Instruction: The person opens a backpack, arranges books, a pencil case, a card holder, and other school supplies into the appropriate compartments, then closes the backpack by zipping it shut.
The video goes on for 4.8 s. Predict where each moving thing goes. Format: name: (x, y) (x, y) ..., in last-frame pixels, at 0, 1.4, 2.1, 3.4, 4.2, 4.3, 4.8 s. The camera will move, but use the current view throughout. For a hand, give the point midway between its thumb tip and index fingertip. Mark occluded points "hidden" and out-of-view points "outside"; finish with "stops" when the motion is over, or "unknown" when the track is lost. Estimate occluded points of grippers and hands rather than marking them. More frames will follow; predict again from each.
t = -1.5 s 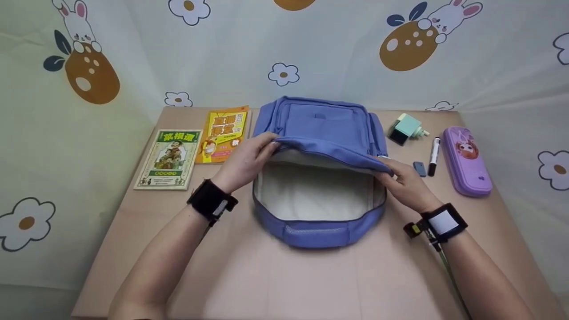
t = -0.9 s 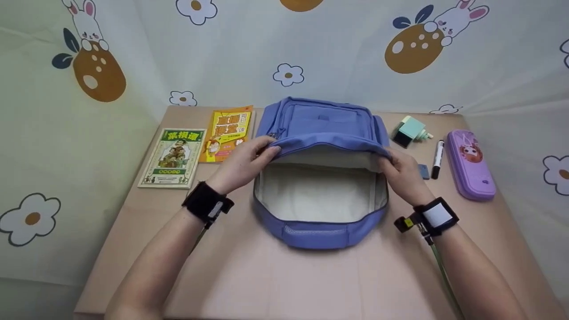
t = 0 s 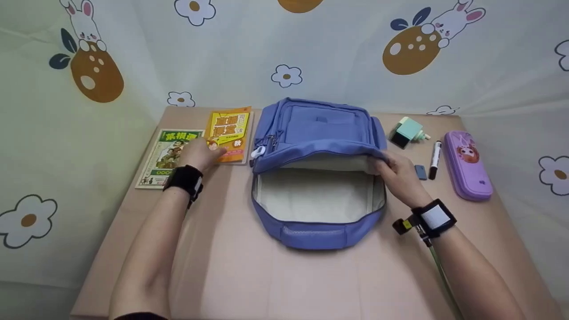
blue backpack: (319, 172) (319, 172) (319, 172) (340, 152) (318, 167) stops
orange and yellow book: (227, 135) (230, 137) (234, 134) (297, 174) (321, 219) (317, 213) (306, 190)
left hand: (214, 153) (219, 154) (211, 146) (253, 171) (291, 216) (289, 212) (282, 190)

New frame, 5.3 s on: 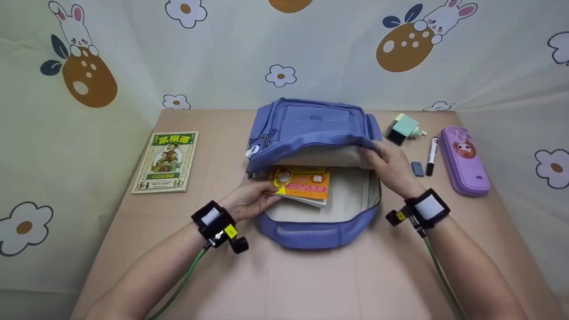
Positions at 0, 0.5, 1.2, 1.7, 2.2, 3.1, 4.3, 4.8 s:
left hand: (276, 186) (283, 182) (277, 180) (274, 197) (244, 186) (161, 163) (160, 182) (153, 188)

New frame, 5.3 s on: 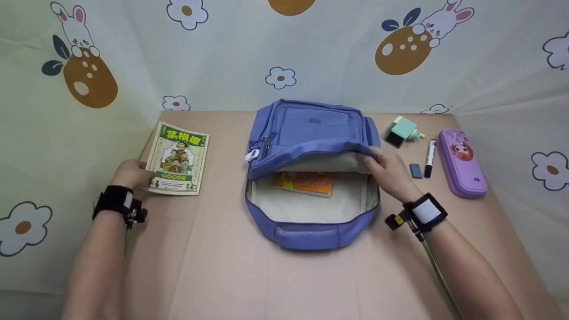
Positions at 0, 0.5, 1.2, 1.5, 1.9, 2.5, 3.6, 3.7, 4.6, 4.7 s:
blue backpack: (314, 169) (313, 169) (314, 169) (329, 161) (314, 168) stops
green and cream book: (177, 158) (181, 141) (242, 133) (289, 181) (300, 229) (296, 202) (300, 191) (303, 188) stops
left hand: (144, 172) (155, 156) (206, 148) (243, 182) (266, 223) (266, 206) (270, 204) (273, 199) (265, 200) (254, 203)

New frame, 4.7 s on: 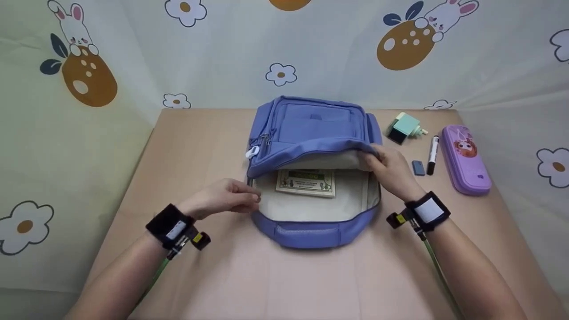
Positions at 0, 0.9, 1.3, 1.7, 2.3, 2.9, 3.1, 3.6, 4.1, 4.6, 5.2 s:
left hand: (254, 201) (260, 170) (262, 178) (260, 193) (262, 205) (263, 208) (266, 212) (267, 213) (261, 191) (240, 164) (245, 161)
right hand: (358, 157) (360, 160) (358, 171) (358, 187) (354, 198) (353, 203) (352, 206) (319, 208) (301, 225) stops

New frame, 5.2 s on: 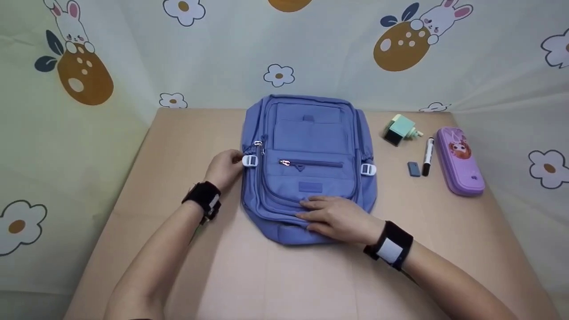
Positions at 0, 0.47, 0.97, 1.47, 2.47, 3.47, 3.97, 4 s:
left hand: (243, 162) (240, 164) (240, 165) (236, 165) (235, 183) (236, 184) (235, 189) (235, 190)
right hand: (298, 225) (297, 222) (266, 205) (251, 185) unknown

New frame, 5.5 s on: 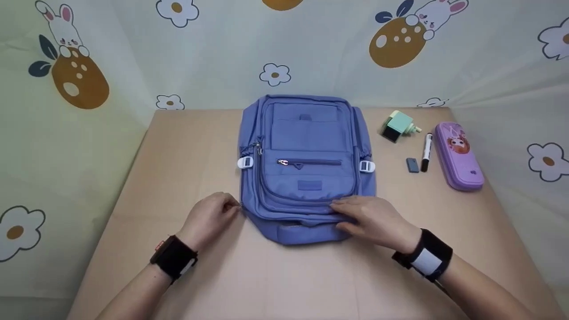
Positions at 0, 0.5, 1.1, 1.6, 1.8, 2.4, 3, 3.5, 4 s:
left hand: (234, 210) (234, 211) (258, 227) (257, 227) (256, 227) (264, 230) (280, 232) (291, 233) (289, 233)
right hand: (330, 219) (330, 213) (330, 211) (340, 215) (350, 214) (352, 210) (352, 207) (351, 208) (359, 206)

